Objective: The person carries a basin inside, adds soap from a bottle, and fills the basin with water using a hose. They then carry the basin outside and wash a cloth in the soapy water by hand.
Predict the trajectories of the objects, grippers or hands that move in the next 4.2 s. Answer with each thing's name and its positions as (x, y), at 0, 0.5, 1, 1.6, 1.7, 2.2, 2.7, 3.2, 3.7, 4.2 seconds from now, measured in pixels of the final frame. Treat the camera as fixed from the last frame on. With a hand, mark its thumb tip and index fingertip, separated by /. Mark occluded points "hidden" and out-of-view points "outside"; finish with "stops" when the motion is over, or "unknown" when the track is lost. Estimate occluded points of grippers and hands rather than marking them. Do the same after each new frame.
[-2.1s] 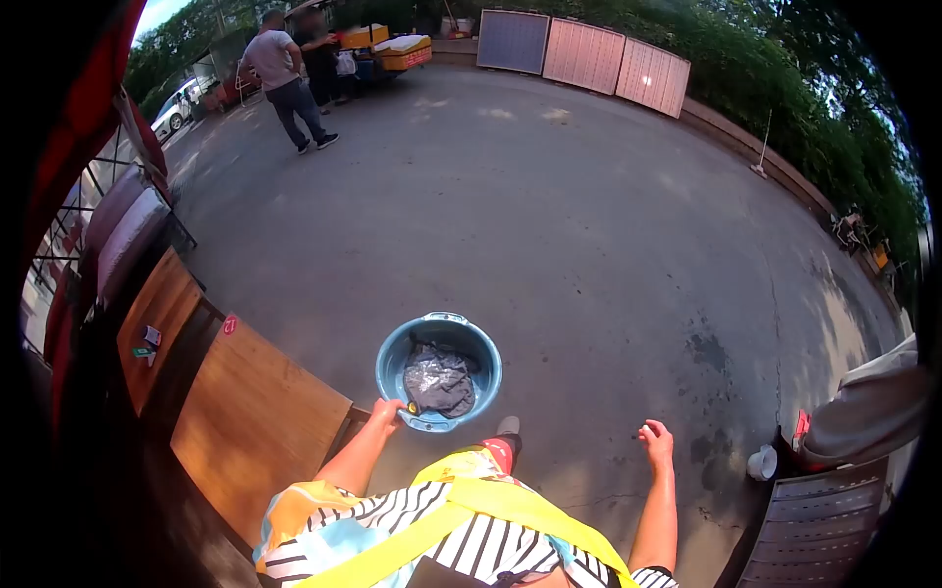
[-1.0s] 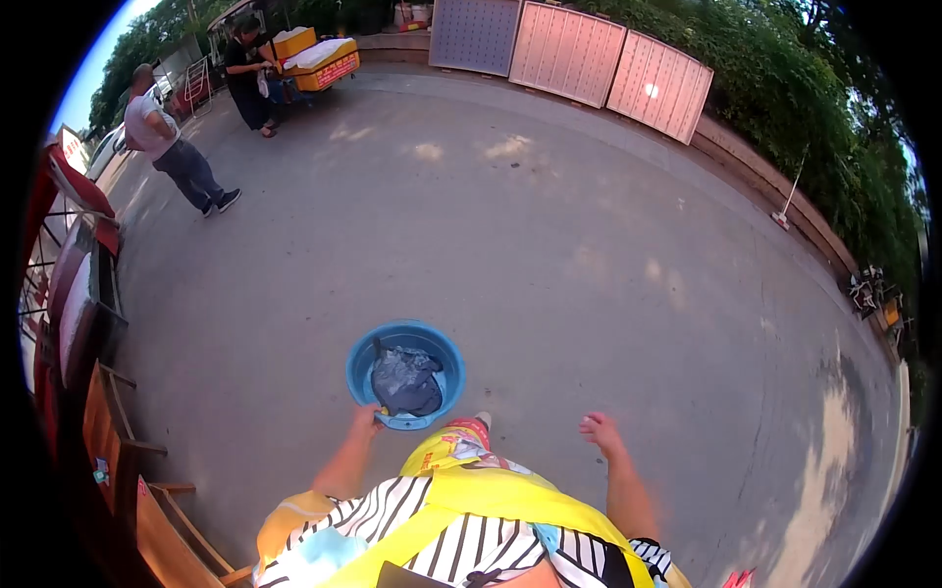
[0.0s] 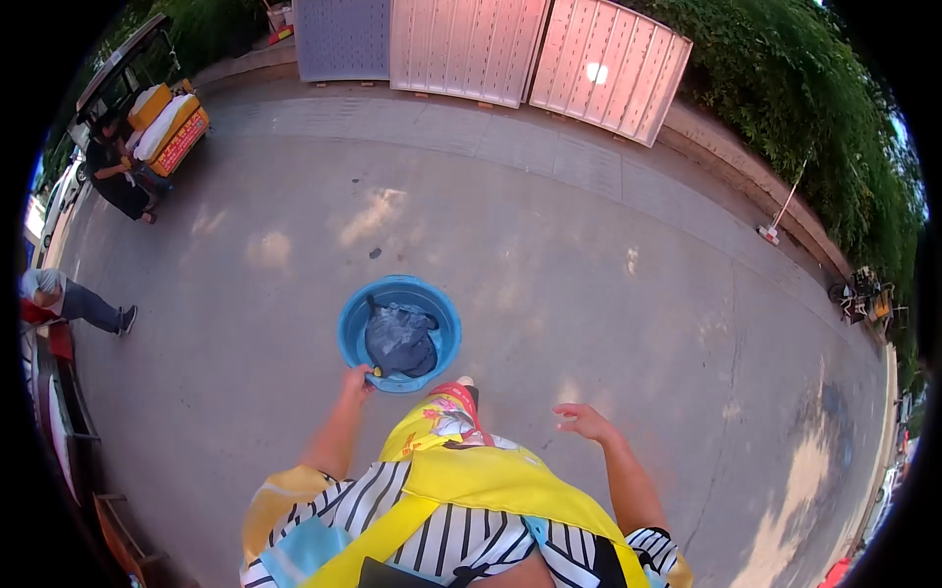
blue plastic basin: (399, 334) (510, 187) (517, 150) (512, 151) (514, 153) (519, 181) (510, 202) stops
gray and yellow cloth: (400, 338) (513, 186) (519, 148) (513, 147) (515, 150) (518, 178) (507, 203) (516, 206) (520, 209) (529, 204)
left hand: (371, 369)/(370, 366) (499, 204)/(494, 203) (516, 165)/(511, 165) (524, 161)/(518, 165) (525, 163)/(520, 167) (521, 193)/(518, 195) (503, 211)/(495, 215) (515, 209)/(512, 207) (512, 209)/(508, 209) (511, 196)/(512, 202)
right hand: (559, 429)/(557, 411) (630, 274)/(623, 272) (619, 198)/(614, 201) (593, 185)/(592, 192) (601, 187)/(601, 195) (576, 189)/(573, 196) (511, 194)/(503, 190) (518, 200)/(514, 193) (514, 202)/(510, 202) (510, 197)/(512, 198)

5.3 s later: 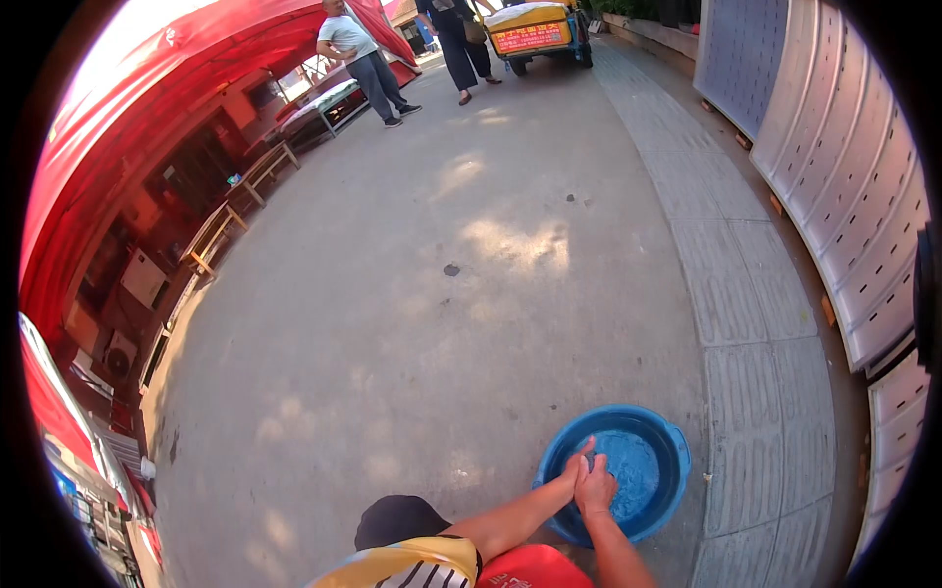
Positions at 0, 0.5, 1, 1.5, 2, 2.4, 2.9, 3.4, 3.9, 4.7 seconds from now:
gray and yellow cloth: (589, 462) (618, 495) (604, 477) (607, 484) (606, 471) (609, 501) (610, 488) (615, 478) (593, 512) (610, 494)
left hand: (595, 451)/(611, 467) (597, 444)/(598, 456) (605, 442)/(611, 448) (615, 448)/(625, 458) (608, 437)/(613, 443) (621, 454)/(627, 470) (619, 450)/(625, 463) (612, 467)/(605, 463) (610, 453)/(626, 464) (598, 490)/(608, 477)
right hand: (584, 462)/(596, 465) (592, 453)/(602, 456) (623, 449)/(628, 448) (629, 446)/(633, 452) (630, 463)/(629, 467) (627, 449)/(633, 450) (626, 449)/(631, 448) (636, 458)/(633, 459) (608, 451)/(614, 447) (632, 466)/(641, 472)

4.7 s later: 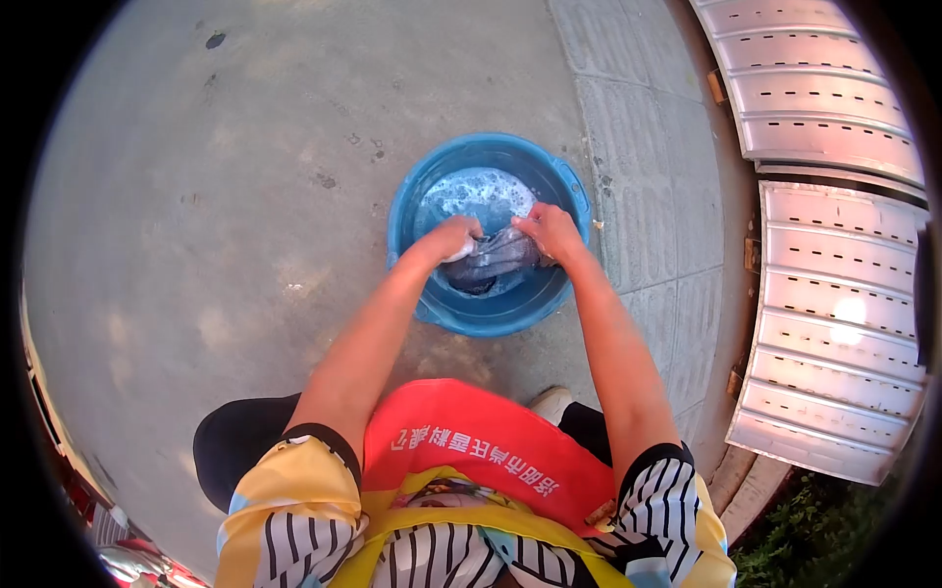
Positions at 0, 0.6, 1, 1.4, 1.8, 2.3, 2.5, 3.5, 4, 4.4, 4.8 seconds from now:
gray and yellow cloth: (495, 260) (480, 224) (481, 281) (464, 280) (497, 258) (473, 202) (476, 208) (504, 244) (495, 270) (492, 263) (511, 248)
left hand: (475, 256)/(480, 235) (474, 188)/(471, 182) (473, 196)/(490, 210) (476, 211)/(486, 217) (527, 233)/(497, 223) (472, 202)/(488, 214) (477, 198)/(493, 214) (475, 203)/(484, 207) (502, 211)/(513, 216) (501, 212)/(508, 218) (505, 218)/(503, 227)
right hand: (518, 219)/(530, 226) (520, 205)/(514, 198) (483, 209)/(491, 203) (478, 214)/(481, 203) (514, 208)/(514, 215) (462, 221)/(483, 212) (480, 211)/(487, 201) (477, 216)/(485, 208) (500, 194)/(506, 197) (498, 198)/(505, 202) (527, 207)/(521, 205)

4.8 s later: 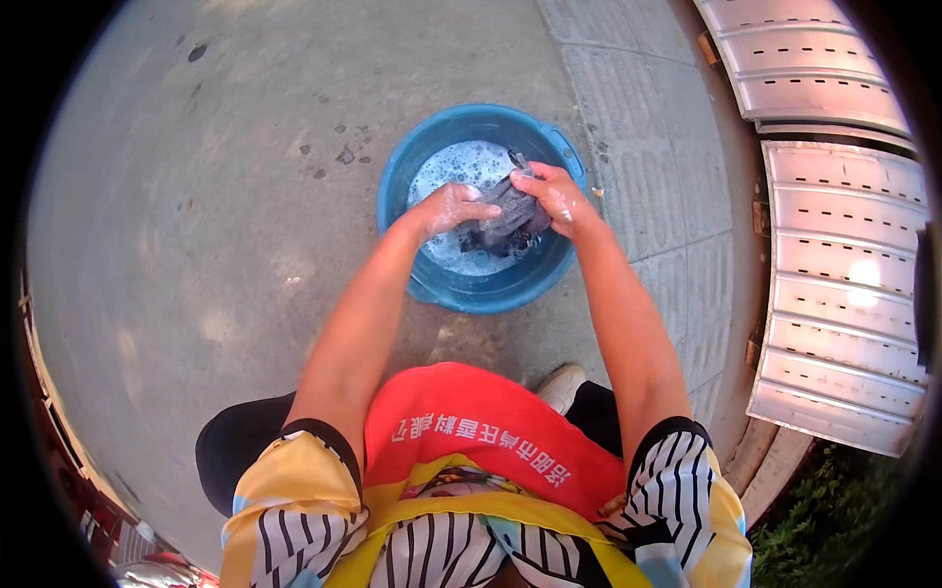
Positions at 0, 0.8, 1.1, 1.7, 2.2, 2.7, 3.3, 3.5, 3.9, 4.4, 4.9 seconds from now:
gray and yellow cloth: (503, 218) (467, 252) (494, 222) (461, 192) (475, 254) (461, 209) (491, 222) (469, 217) (465, 195) (493, 205) (485, 218)
left hand: (493, 186)/(493, 197) (467, 172)/(483, 179) (490, 186)/(490, 176) (460, 171)/(475, 182) (475, 175)/(489, 187) (462, 176)/(476, 188) (471, 178)/(474, 178) (464, 164)/(478, 176) (448, 171)/(478, 185) (460, 189)/(460, 160) (463, 265)/(466, 246)
right hand: (516, 175)/(511, 174) (467, 185)/(474, 164) (497, 196)/(494, 193) (447, 197)/(467, 184) (471, 182)/(491, 181) (461, 198)/(480, 179) (506, 197)/(494, 192) (463, 201)/(478, 194) (455, 188)/(474, 194) (530, 194)/(537, 159) (486, 243)/(484, 192)

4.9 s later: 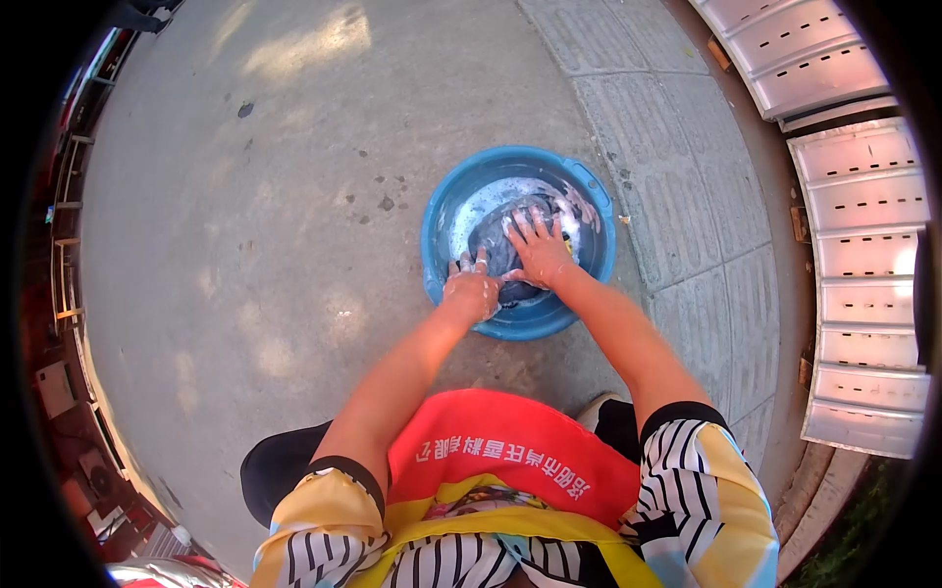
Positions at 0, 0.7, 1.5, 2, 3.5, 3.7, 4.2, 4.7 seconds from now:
gray and yellow cloth: (511, 253) (521, 252) (518, 251) (520, 263) (513, 271) (518, 249) (531, 244) (516, 237)
left hand: (492, 298)/(496, 279) (484, 247)/(479, 221) (493, 247)/(489, 227) (498, 244)/(511, 213) (500, 213)/(515, 221) (515, 208)/(530, 218) (487, 213)/(504, 222) (479, 199)/(489, 200)
right hand: (513, 276)/(509, 229) (547, 219)/(546, 202) (536, 250)/(526, 229) (532, 239)/(517, 235) (509, 202)/(513, 193) (538, 193)/(545, 185) (475, 225)/(480, 219) (542, 234)/(537, 233)

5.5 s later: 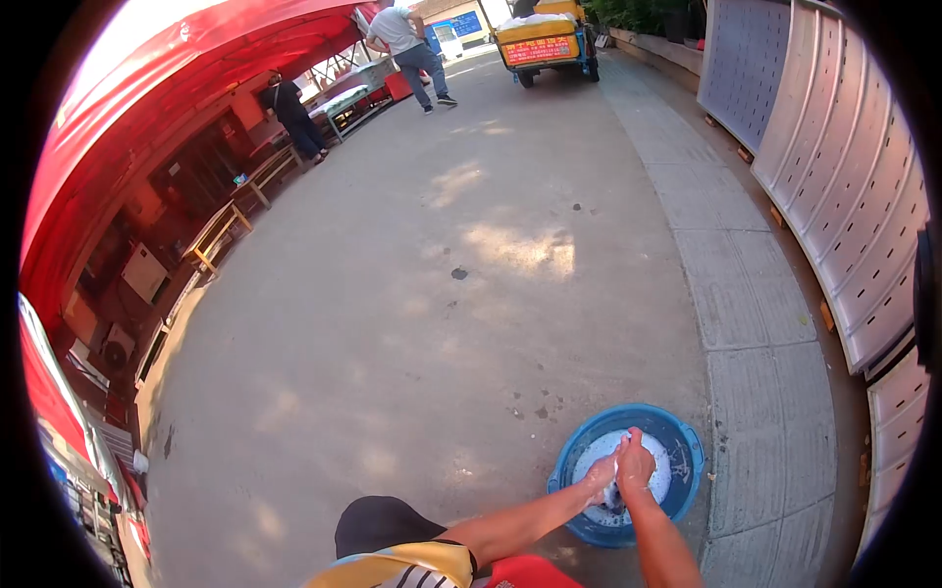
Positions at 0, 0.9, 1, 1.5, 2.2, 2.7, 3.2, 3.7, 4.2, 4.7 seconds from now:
gray and yellow cloth: (614, 485) (616, 486) (618, 484) (613, 479) (604, 486) (598, 496) (615, 476) (611, 482) (624, 472) (633, 488)
right hand: (620, 440)/(627, 433) (622, 464)/(623, 466) (630, 456)/(634, 458) (635, 458)/(634, 460) (615, 444)/(625, 444) (618, 448)/(621, 443) (634, 459)/(639, 453) (624, 447)/(630, 445) (632, 454)/(630, 456) (610, 444)/(616, 439)

